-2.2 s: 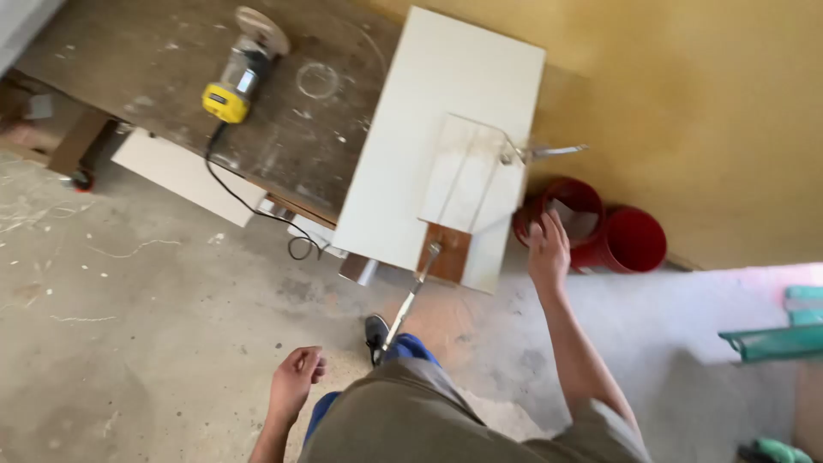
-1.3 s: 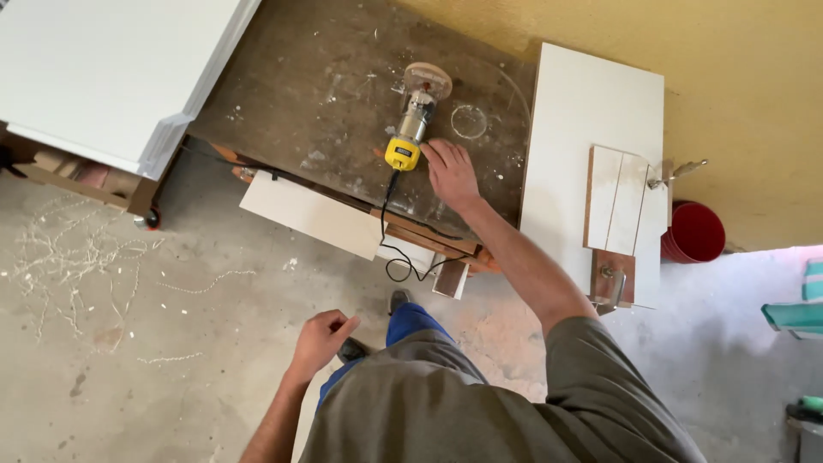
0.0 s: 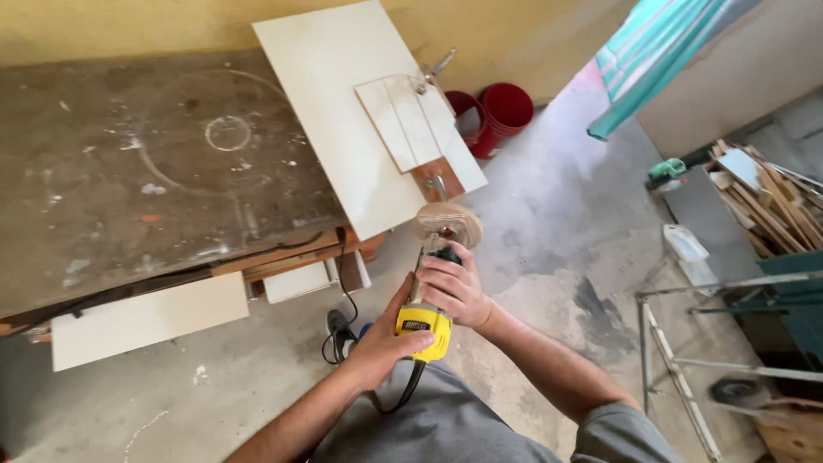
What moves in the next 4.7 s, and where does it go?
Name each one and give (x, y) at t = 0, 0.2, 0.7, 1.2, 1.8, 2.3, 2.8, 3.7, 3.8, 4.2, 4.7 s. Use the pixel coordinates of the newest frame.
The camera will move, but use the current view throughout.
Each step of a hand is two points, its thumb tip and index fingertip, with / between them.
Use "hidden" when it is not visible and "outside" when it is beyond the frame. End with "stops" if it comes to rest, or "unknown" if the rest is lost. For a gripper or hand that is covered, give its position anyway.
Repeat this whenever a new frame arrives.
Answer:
yellow and silver trim router: (433, 286) (504, 292) (555, 230) (521, 193) (509, 184) (509, 180) (508, 179) stops
left hand: (430, 335)/(414, 272) (513, 331)/(492, 276) (576, 218)/(543, 222) (475, 178)/(431, 150) (474, 195)/(425, 156) (465, 195)/(423, 160) (454, 187)/(423, 153) stops
right hand: (426, 295)/(423, 292) (501, 299)/(501, 287) (553, 234)/(556, 213) (511, 186)/(522, 166) (497, 177)/(504, 159) (496, 176)/(506, 154) (496, 175)/(507, 153) (493, 174)/(503, 154) stops

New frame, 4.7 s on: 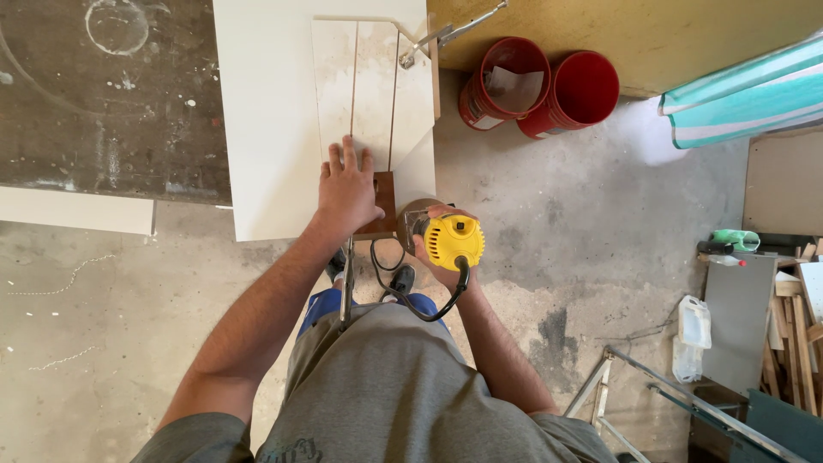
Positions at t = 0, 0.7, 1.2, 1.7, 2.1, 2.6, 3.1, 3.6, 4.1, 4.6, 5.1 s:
yellow and silver trim router: (441, 237) (441, 225) (440, 216) (440, 205) (439, 194) (438, 184) (438, 181) (440, 178) (447, 170) (456, 162) (465, 152)
right hand: (411, 236)/(434, 216) (410, 226)/(438, 203) (411, 219)/(439, 196) (412, 206)/(433, 183) (412, 196)/(428, 176) (413, 186)/(427, 168) (412, 181)/(427, 161) (406, 173)/(433, 162) (404, 165)/(442, 156) (410, 156)/(450, 152) (430, 147)/(461, 135)

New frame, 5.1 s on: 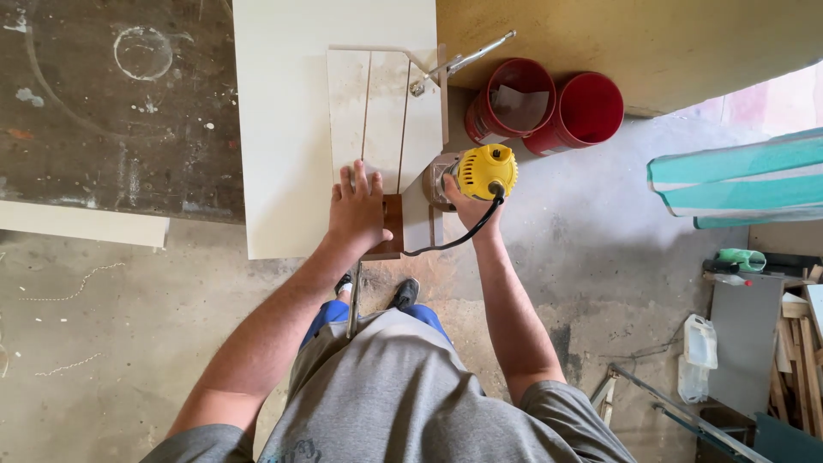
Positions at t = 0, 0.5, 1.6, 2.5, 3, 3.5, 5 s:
yellow and silver trim router: (473, 176) (530, 208) (552, 313) (530, 325) (542, 290) (502, 317) (497, 318)
left hand: (391, 236)/(376, 177) (393, 238)/(376, 175) (468, 256)/(440, 200) (500, 306)/(510, 341) (532, 331)/(536, 270) (489, 347)/(500, 303) (484, 340)/(489, 307)
right hand: (439, 171)/(469, 159) (501, 197)/(533, 181) (526, 304)/(551, 294) (530, 303)/(530, 293) (597, 329)/(595, 311) (518, 348)/(526, 341) (513, 345)/(527, 332)

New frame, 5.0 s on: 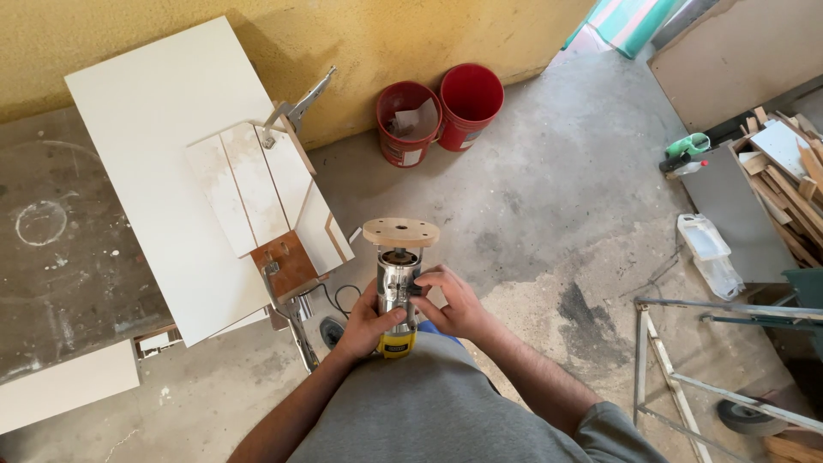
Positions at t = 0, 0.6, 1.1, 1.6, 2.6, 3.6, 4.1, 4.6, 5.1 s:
yellow and silver trim router: (399, 286) (410, 276) (399, 259) (410, 275) (356, 272) (347, 260) (347, 258) (342, 252) (338, 241)
left hand: (407, 312)/(399, 282) (426, 299)/(398, 260) (414, 271)/(386, 247) (375, 293)/(376, 279) (286, 263)/(252, 217) stops
right hand: (411, 298)/(416, 281) (438, 266)/(437, 286) (426, 267)/(423, 248) (386, 272)/(396, 253) (336, 285)/(343, 258) (325, 271)/(332, 246) (317, 265)/(336, 243) (321, 262)/(329, 240) (316, 252)/(323, 231)

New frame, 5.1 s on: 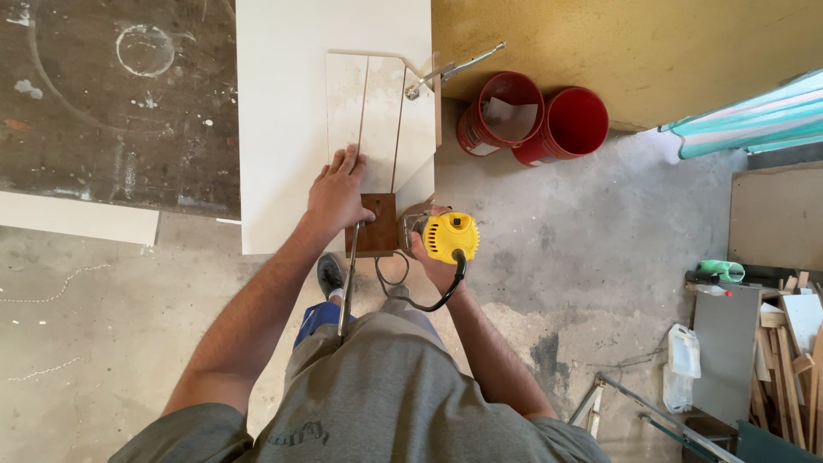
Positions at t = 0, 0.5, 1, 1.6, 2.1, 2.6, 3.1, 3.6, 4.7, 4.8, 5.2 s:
yellow and silver trim router: (440, 234) (439, 220) (439, 208) (439, 202) (445, 197) (450, 193) (453, 191) (494, 177) (484, 305) (482, 308) (483, 322)
left hand: (372, 222)/(362, 159) (372, 222)/(363, 159) (372, 222)/(362, 159) (372, 222)/(362, 159) (372, 222)/(362, 159) (372, 222)/(363, 160) (372, 222)/(362, 159) (373, 223)/(363, 160) (500, 334)/(484, 301) (499, 336)/(482, 303) (495, 352)/(484, 317)
right hand: (412, 232)/(431, 217) (406, 216)/(435, 206) (401, 204)/(433, 195) (400, 197)/(435, 190) (426, 196)/(451, 177) (413, 190)/(445, 175) (420, 190)/(439, 184) (466, 170)/(493, 165) (514, 298)/(510, 306) (505, 303)/(506, 308) (493, 327)/(514, 310)

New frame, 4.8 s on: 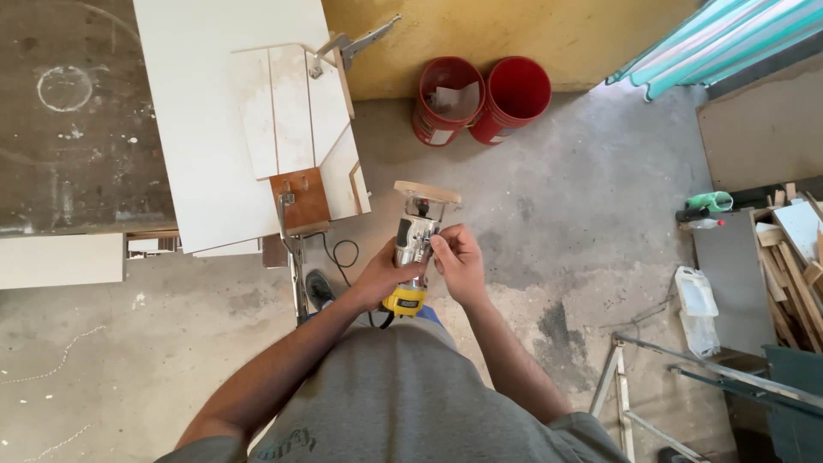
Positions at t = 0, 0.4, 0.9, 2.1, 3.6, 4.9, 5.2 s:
yellow and silver trim router: (414, 248) (415, 258) (410, 261) (402, 254) (365, 219) (363, 209) (361, 207)
left hand: (431, 267)/(417, 246) (428, 282)/(418, 256) (419, 291)/(411, 255) (405, 269)/(389, 240) (293, 198)/(275, 142) stops
right hand: (435, 238)/(439, 243) (425, 261)/(442, 241) (426, 263)/(427, 261) (427, 250)/(423, 264) (343, 231)/(357, 201) (338, 218)/(355, 191) (339, 216)/(355, 190)

